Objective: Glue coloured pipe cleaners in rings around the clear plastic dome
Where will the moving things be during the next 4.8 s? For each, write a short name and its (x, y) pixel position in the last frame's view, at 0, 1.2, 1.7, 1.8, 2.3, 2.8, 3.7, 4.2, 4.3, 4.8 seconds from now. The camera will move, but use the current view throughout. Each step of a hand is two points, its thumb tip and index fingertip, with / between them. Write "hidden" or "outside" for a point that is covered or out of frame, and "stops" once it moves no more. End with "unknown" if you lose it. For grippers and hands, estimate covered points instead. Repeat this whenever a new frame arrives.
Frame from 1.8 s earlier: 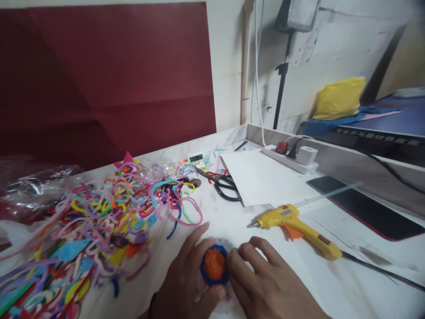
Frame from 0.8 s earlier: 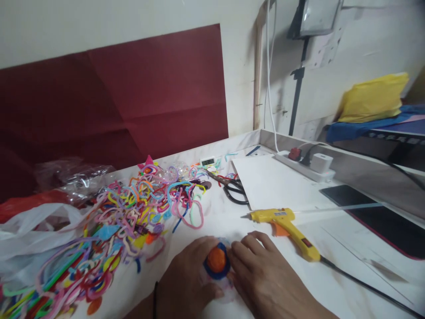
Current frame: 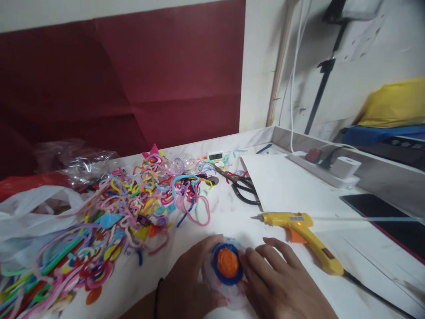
clear plastic dome with orange and blue rings: (226, 268) (233, 267) (238, 269) (238, 268) (239, 268) (235, 267) (237, 267) (237, 268) (237, 268) (230, 270)
right hand: (245, 272)/(237, 269) (248, 268)/(238, 263) (245, 272)/(237, 262) (247, 270)/(237, 261) (246, 274)/(240, 263) (241, 280)/(238, 263) (245, 276)/(243, 269) (244, 273)/(240, 263) (244, 272)/(239, 265) (232, 290)/(233, 267)

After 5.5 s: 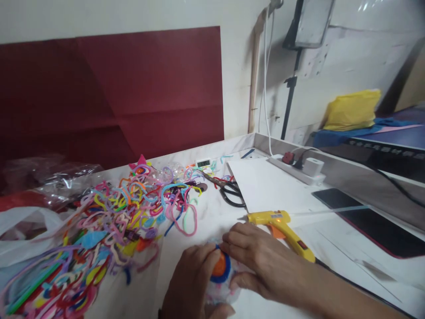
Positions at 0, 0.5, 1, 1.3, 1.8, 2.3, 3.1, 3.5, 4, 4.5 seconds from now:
left hand: (230, 304)/(218, 254) (223, 298)/(217, 259) (225, 292)/(220, 257) (223, 289)/(222, 259) (223, 283)/(225, 257) (222, 280)/(222, 256) (221, 277)/(222, 257) (222, 285)/(214, 247) stops
right hand: (228, 286)/(222, 262) (227, 272)/(223, 262) (231, 276)/(219, 251) (230, 282)/(221, 255) (227, 284)/(219, 253) (232, 283)/(223, 252) (227, 273)/(220, 249) (228, 279)/(220, 251) stops

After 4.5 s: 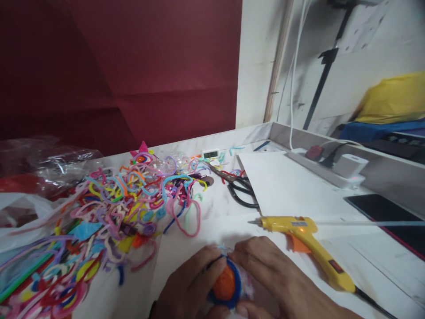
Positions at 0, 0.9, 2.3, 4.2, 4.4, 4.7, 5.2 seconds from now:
clear plastic dome with orange and blue rings: (225, 284) (230, 282) (230, 286) (232, 292) (232, 290) (232, 285) (231, 286)
yellow hot glue gun: (305, 231) (305, 231) (305, 231) (305, 231) (305, 231) (304, 232) (347, 212)
long light pink pipe cleaner: (199, 218) (199, 218) (194, 148) hidden (308, 297) stops
short dark blue pipe cleaner: (171, 223) (171, 223) (177, 210) (223, 212) stops
mint green pipe cleaner: (185, 219) (185, 219) (192, 209) (218, 207) stops
left hand: (226, 309)/(222, 266) (219, 287)/(223, 272) (227, 307)/(228, 268) outside/(229, 274) outside/(228, 272) outside/(227, 270) outside/(226, 271)
right hand: (237, 307)/(229, 265) (241, 306)/(228, 269) (192, 161)/(195, 156) unknown

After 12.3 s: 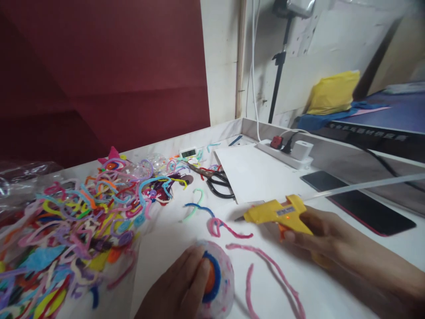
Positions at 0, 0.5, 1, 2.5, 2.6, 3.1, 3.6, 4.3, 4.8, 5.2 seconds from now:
long light pink pipe cleaner: (271, 261) (271, 261) (247, 309) (238, 296) (234, 301) (230, 302) (242, 284) (242, 303) (230, 297) (225, 302)
left hand: (210, 311)/(207, 265) outside/(206, 269) outside/(207, 270) (214, 317)/(204, 268) outside/(205, 268) outside/(205, 268) outside/(206, 267) outside/(204, 270) outside/(205, 268) outside/(207, 269)
right hand: (278, 231)/(275, 229) (279, 238)/(268, 236) (247, 251)/(244, 261) (221, 258)/(220, 276) (220, 259)/(217, 272) (219, 254)/(219, 267) (223, 251)/(216, 264) (217, 261)/(208, 272) (224, 269)/(215, 274) (224, 270)/(215, 274)

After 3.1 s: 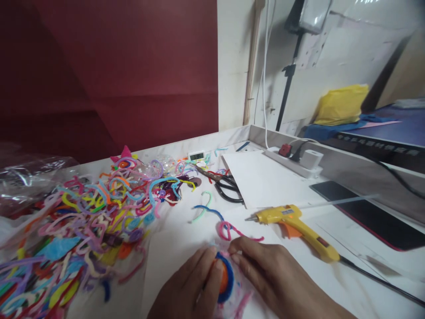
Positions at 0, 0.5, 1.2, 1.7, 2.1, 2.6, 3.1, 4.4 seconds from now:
long light pink pipe cleaner: (244, 303) (257, 286) (257, 304) (242, 299) (237, 304) (235, 312) (241, 309) (238, 304)
left hand: outside/(218, 268) outside/(219, 267) outside/(217, 270) outside/(217, 268) outside/(220, 269) (216, 296)/(223, 271) (213, 295)/(221, 269) (225, 299)/(229, 268)
right hand: (233, 255)/(232, 268) (236, 252)/(229, 265) (231, 261)/(221, 272) (236, 271)/(226, 275) (236, 271)/(227, 275) (235, 270)/(224, 281) (230, 266)/(224, 283) (244, 281)/(223, 268)

